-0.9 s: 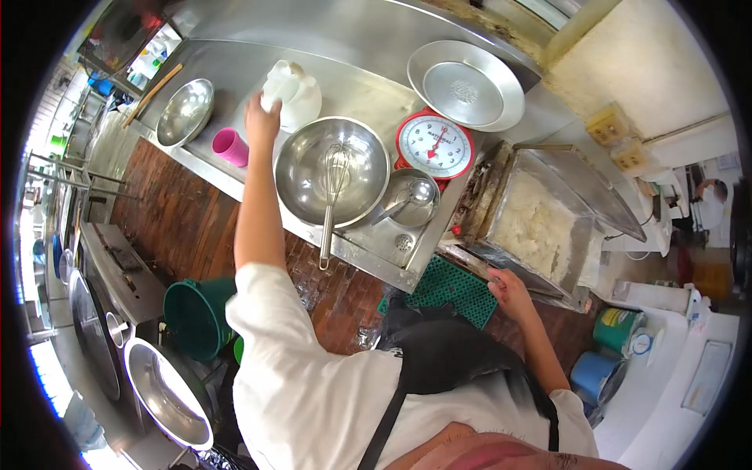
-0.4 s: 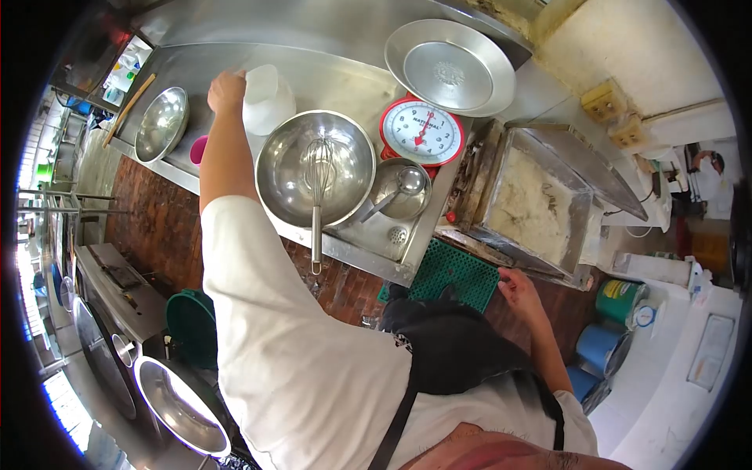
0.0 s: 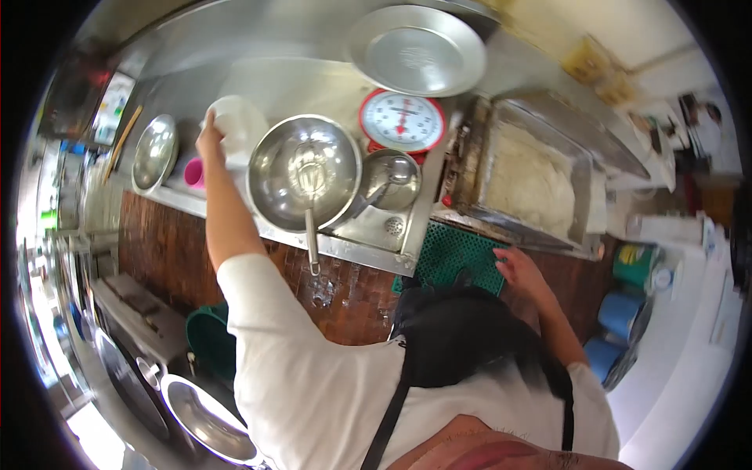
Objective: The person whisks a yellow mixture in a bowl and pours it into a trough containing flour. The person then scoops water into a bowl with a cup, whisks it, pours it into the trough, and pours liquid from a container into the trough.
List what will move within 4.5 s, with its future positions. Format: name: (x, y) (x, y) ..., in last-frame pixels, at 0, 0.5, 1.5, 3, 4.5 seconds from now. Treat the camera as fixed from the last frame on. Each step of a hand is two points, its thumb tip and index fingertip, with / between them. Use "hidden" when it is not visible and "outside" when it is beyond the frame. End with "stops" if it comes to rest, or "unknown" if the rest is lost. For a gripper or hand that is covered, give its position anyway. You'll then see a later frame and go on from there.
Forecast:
white plastic jug: (239, 129) (223, 103) (564, 243) (446, 248) (472, 265)
left hand: (213, 114)/(220, 123) (185, 82)/(183, 103) (577, 201)/(558, 198) (458, 182)/(401, 176) (614, 132)/(608, 135)
right hand: (499, 267)/(497, 253) (509, 267)/(507, 255) (588, 272)/(585, 263) (544, 260)/(541, 249) (596, 220)/(605, 205)

